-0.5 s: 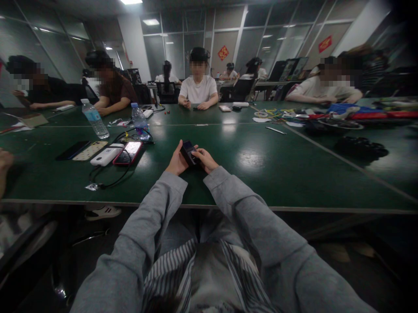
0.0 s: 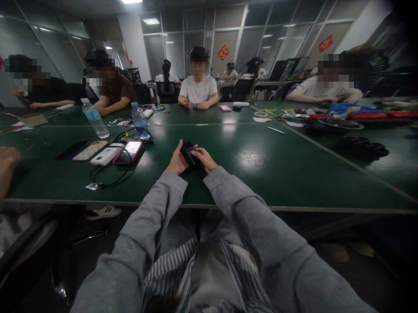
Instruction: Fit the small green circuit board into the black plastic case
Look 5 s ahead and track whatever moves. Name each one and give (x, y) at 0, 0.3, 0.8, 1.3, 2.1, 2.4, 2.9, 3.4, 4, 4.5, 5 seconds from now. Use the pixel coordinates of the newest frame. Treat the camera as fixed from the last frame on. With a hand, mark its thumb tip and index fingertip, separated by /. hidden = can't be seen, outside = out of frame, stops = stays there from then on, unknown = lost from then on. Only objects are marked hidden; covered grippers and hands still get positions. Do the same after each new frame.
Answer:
black plastic case: (189, 153) (188, 152) (189, 151) (205, 139) (203, 149) (203, 149) (203, 149) (203, 149) (204, 142) (191, 148) (189, 152)
left hand: (182, 141)/(195, 144) (182, 141)/(195, 144) (180, 141)/(191, 144) (177, 141)/(189, 144) (176, 146)/(189, 144) (177, 146)/(189, 144) (177, 147)/(188, 143) (177, 147)/(188, 144) (174, 146)/(188, 144) (175, 146)/(188, 145) (184, 143)/(191, 144)
right hand: (191, 151)/(195, 151) (191, 151)/(194, 150) (186, 160)/(190, 148) (203, 145)/(211, 137) (203, 154)/(209, 146) (203, 154)/(208, 146) (203, 154)/(208, 146) (203, 154)/(209, 146) (202, 148)/(210, 142) (190, 155)/(195, 145) (185, 160)/(191, 148)

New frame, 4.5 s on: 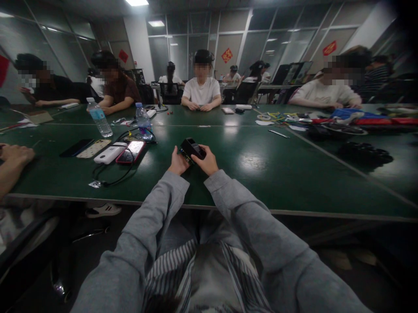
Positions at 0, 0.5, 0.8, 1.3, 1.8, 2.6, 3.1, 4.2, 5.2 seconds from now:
left hand: (177, 146)/(191, 146) (187, 144)/(194, 145) (188, 145)/(194, 144) (191, 145)/(196, 144) (192, 144)/(198, 144) (191, 143)/(199, 146) (195, 145)/(198, 148) (193, 144)/(193, 148) (183, 142)/(197, 147)
right hand: (192, 156)/(198, 146) (188, 161)/(193, 150) (192, 152)/(194, 151) (194, 152)/(195, 150) (195, 152)/(200, 152) (198, 150)/(205, 151) (200, 149)/(207, 149) (198, 150)/(205, 150) (194, 154)/(197, 151)

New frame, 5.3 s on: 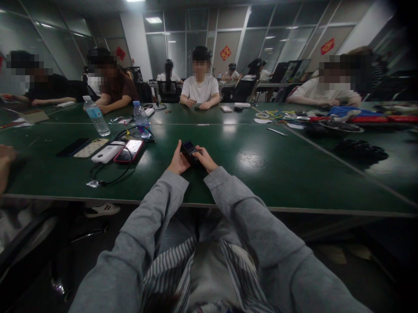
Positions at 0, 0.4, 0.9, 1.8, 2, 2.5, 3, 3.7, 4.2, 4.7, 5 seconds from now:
black plastic case: (189, 152) (190, 151) (206, 139) (205, 150) (205, 150) (206, 149) (200, 140) (187, 152) (190, 152) stops
right hand: (192, 152)/(196, 150) (188, 161)/(193, 147) (204, 144)/(213, 136) (206, 150)/(212, 144) (207, 149)/(211, 145) (205, 153)/(211, 145) (203, 143)/(206, 137) (188, 162)/(188, 147) (188, 155)/(192, 147) (192, 150)/(194, 148) (192, 151)/(195, 149)

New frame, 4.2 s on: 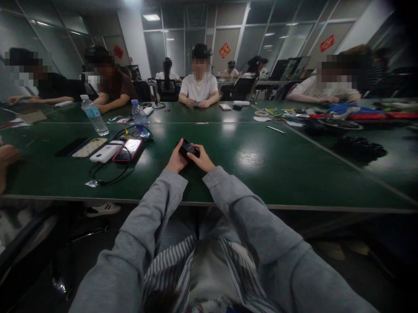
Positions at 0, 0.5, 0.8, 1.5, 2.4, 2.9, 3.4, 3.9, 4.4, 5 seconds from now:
black plastic case: (189, 150) (190, 150) (190, 150) (191, 150) (197, 143) (197, 143) (189, 150) (187, 151) (188, 150) (201, 142)
left hand: (183, 140)/(190, 143) (184, 138)/(191, 140) (185, 138)/(193, 141) (187, 138)/(197, 141) (196, 146)/(193, 144) (196, 147)/(192, 144) (178, 136)/(194, 142) (177, 140)/(190, 142) stops
right hand: (187, 154)/(191, 145) (191, 149)/(194, 147) (191, 149)/(195, 147) (193, 149)/(199, 150) (198, 145)/(206, 145) (198, 145)/(206, 146) (193, 149)/(199, 150) (189, 153)/(193, 150) (186, 158)/(192, 150) (200, 148)/(206, 141)

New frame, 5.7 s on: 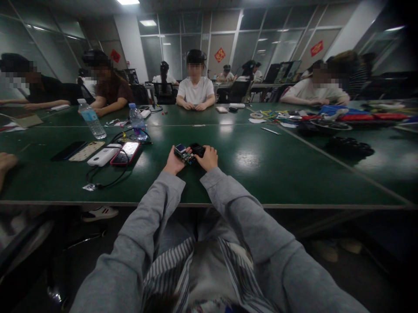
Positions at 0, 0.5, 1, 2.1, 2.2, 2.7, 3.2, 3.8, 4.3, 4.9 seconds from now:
black plastic case: (198, 150) (200, 147) (184, 152) (188, 154) (188, 154) (189, 153) (188, 153) (187, 152) (191, 147) (202, 146)
left hand: (175, 146)/(186, 145) (174, 146)/(185, 146) (174, 147)/(185, 145) (184, 145)/(189, 142) (184, 144)/(189, 142) (183, 141)/(191, 143) (183, 142)/(190, 143) (182, 142)/(188, 144) (173, 141)/(186, 144) (173, 143)/(182, 144)
right hand: (196, 155)/(202, 148) (200, 148)/(205, 144) (185, 156)/(188, 146) (188, 150)/(194, 151) (188, 151)/(195, 152) (188, 152)/(194, 151) (189, 151)/(193, 151) (183, 159)/(188, 148) (189, 153)/(193, 143) (202, 151)/(207, 143)

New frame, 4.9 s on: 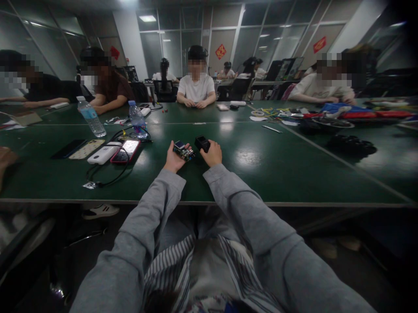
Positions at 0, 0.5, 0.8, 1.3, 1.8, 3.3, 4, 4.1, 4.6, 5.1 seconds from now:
black plastic case: (202, 144) (203, 146) (203, 146) (194, 141) (186, 149) (189, 151) (194, 146) (194, 146) (185, 150) (184, 152)
left hand: (174, 141)/(183, 142) (172, 141)/(182, 142) (172, 141)/(181, 142) (174, 141)/(184, 142) (175, 139)/(187, 142) (185, 141)/(191, 140) (185, 140)/(192, 142) (185, 140)/(192, 142) (174, 144)/(190, 144) (173, 143)/(187, 143)
right hand: (203, 149)/(208, 141) (201, 150)/(206, 143) (203, 151)/(206, 143) (195, 144)/(199, 137) (188, 150)/(190, 143) (190, 149)/(190, 149) (196, 145)/(202, 147) (196, 145)/(202, 147) (188, 152)/(196, 151) (185, 154)/(189, 148)

